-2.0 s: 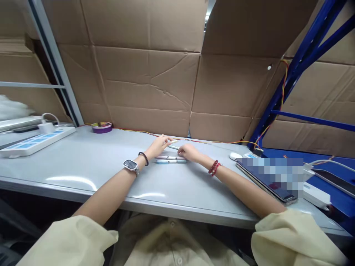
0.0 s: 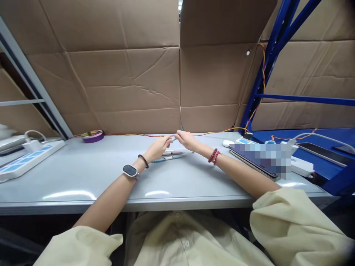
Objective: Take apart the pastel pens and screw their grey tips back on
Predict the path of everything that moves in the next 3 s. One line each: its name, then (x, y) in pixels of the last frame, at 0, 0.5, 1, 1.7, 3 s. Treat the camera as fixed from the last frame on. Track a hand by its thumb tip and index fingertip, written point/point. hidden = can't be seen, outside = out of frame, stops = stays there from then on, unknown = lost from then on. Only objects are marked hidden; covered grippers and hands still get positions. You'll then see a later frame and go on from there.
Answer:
left hand: (171, 140)/(171, 145) (169, 140)/(170, 147) (168, 141)/(172, 144) (173, 144)/(176, 140) (169, 140)/(172, 136)
right hand: (175, 135)/(179, 141) (173, 139)/(177, 143) (176, 141)/(176, 140) (176, 138)/(177, 143) (183, 144)/(192, 148)

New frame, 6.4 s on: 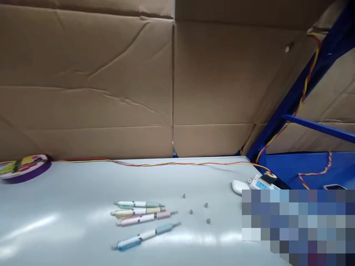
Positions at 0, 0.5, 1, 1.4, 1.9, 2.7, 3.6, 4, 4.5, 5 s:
pastel blue pen: (145, 236) (145, 236) (145, 236) (145, 236) outside outside outside outside outside outside
grey pen tip: (209, 221) (209, 221) (209, 221) hidden hidden (201, 254) (185, 257) (188, 262) outside outside

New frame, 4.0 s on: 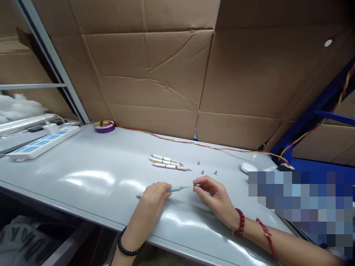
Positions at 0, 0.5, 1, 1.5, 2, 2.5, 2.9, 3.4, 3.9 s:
pastel blue pen: (162, 192) (169, 196) (168, 197) (169, 199) (169, 199) (169, 199) (170, 200) (172, 202) (176, 197)
grey pen tip: (196, 185) (193, 193) (193, 195) (193, 197) (194, 200) (193, 200) (194, 200) hidden hidden
left hand: (168, 192)/(174, 192) (176, 197)/(182, 197) (176, 198)/(182, 198) (178, 200)/(183, 202) (177, 201)/(183, 202) (176, 201)/(181, 202) (176, 202)/(182, 203) (180, 207)/(185, 203) (165, 206)/(167, 203)
right hand: (196, 189)/(194, 187) (195, 195)/(191, 192) (194, 197)/(192, 194) (192, 196)/(200, 207) (193, 204)/(194, 205) (194, 204)/(190, 203) (192, 208)/(189, 200) (194, 198)/(205, 214) (202, 183)/(210, 206)

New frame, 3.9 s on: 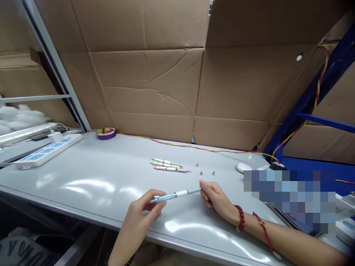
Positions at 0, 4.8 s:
pastel blue pen: (176, 195) (153, 207)
left hand: (167, 202)/(168, 200) (129, 193)/(145, 210)

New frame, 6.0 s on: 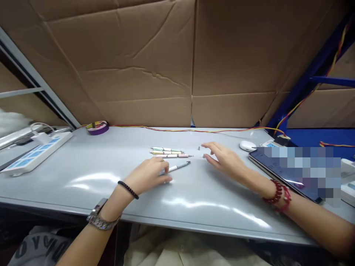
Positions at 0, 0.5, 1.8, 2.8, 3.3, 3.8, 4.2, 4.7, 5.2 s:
pastel blue pen: (173, 169) (147, 168) stops
pastel pink pen: (173, 156) (180, 157) (185, 160) (183, 161) (184, 163) (183, 162) (183, 162) (184, 162) (187, 161)
left hand: (174, 177)/(170, 175) (180, 156)/(179, 156) (191, 162)/(192, 159) (192, 162)/(193, 160) (193, 165)/(193, 162) (192, 164)/(193, 162) (193, 164)/(193, 162) (192, 163)/(192, 163) (188, 164)/(183, 160)
right hand: (206, 155)/(199, 147) (207, 157)/(201, 160) (205, 160)/(203, 158) (205, 160)/(203, 159) (205, 159)/(208, 172) (204, 160)/(205, 170) (201, 162)/(206, 170) (198, 165)/(203, 170) (202, 160)/(213, 177)

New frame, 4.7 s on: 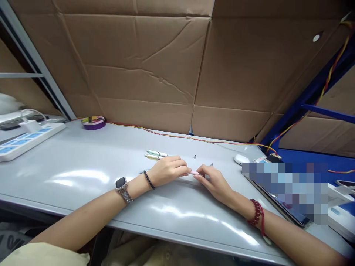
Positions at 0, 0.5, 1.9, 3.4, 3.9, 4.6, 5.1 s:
pastel pink pen: (180, 170) (184, 169) (192, 206) (177, 177) stops
pastel yellow pen: (154, 157) (154, 157) (154, 157) (166, 157) (178, 165) (183, 173) (179, 171)
grey pen tip: hidden hidden (183, 183) (186, 176) stops
grey pen tip: (212, 165) (212, 165) (212, 165) hidden (203, 167) (201, 175) (199, 172)
left hand: (188, 171)/(188, 172) (183, 172)/(179, 168) (205, 246)/(206, 262) (169, 157)/(168, 158) (179, 164)/(177, 167) (187, 174)/(184, 176) (185, 172)/(181, 174)
right hand: (194, 175)/(198, 180) (198, 169)/(207, 188) (186, 188)/(180, 194) unknown

